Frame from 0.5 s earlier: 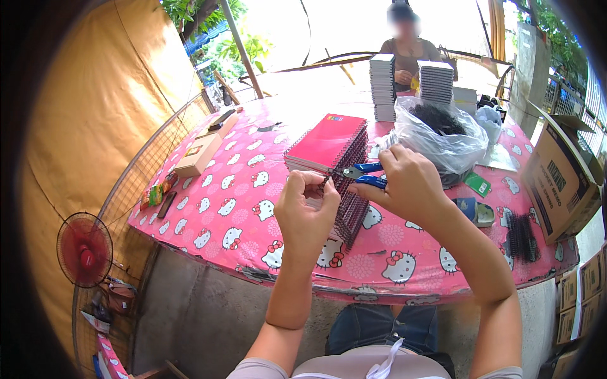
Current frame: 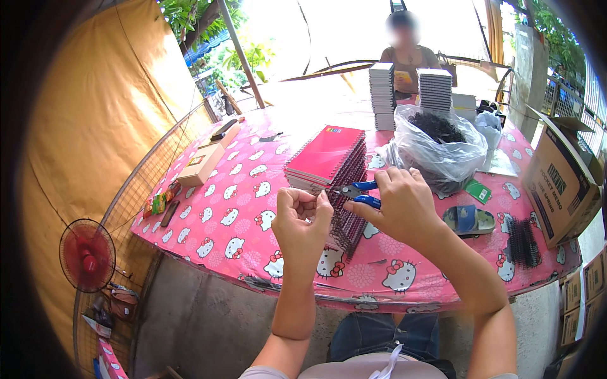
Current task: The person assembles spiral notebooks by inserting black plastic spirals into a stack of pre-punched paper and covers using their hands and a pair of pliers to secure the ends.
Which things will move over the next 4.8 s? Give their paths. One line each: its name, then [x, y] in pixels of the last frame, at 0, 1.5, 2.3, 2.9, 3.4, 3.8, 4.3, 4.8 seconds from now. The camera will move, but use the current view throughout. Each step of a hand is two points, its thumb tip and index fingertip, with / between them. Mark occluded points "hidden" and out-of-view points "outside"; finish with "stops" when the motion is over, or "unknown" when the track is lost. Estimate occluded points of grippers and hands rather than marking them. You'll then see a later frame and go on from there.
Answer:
blue-handled cutting pliers: [361, 192] [363, 199] [358, 204] [361, 215] [367, 218] [364, 220] [365, 221] [369, 224]
bunch of black spiral offcuts: [311, 206] [317, 208] [313, 212] [310, 216] [310, 220] [310, 222] [313, 226] [313, 229]
left hand: [324, 193]/[309, 200] [334, 204]/[315, 195] [331, 205]/[313, 194] [330, 213]/[310, 202] [329, 216]/[313, 205] [330, 217]/[312, 209] [335, 221]/[317, 212] [333, 225]/[316, 214]
right hand: [350, 208]/[383, 185] [354, 213]/[383, 194] [349, 216]/[381, 203] [354, 230]/[383, 219] [358, 229]/[387, 219] [358, 234]/[386, 224] stops

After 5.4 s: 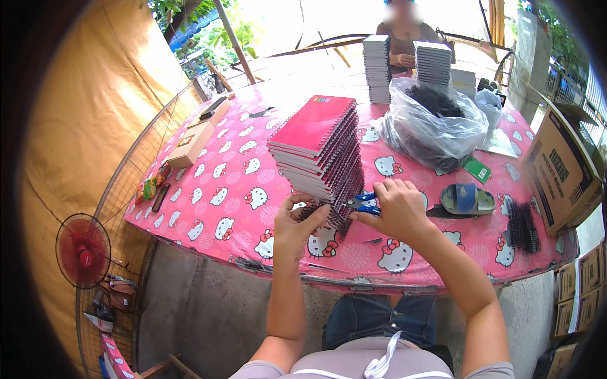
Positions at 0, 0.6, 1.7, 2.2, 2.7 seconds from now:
blue-handled cutting pliers: [364, 203] [355, 211] [376, 221] [378, 221] [376, 228]
bunch of black spiral offcuts: [308, 212] [308, 216] hidden [342, 267] [426, 59]
left hand: [325, 208]/[309, 198] [327, 212]/[311, 202] [316, 229]/[307, 219] [351, 268]/[348, 256] [444, 68]/[434, 54]
right hand: [352, 215]/[380, 195] [349, 225]/[376, 209] [372, 233]/[382, 209] [375, 229]/[382, 211] [375, 237]/[378, 215]

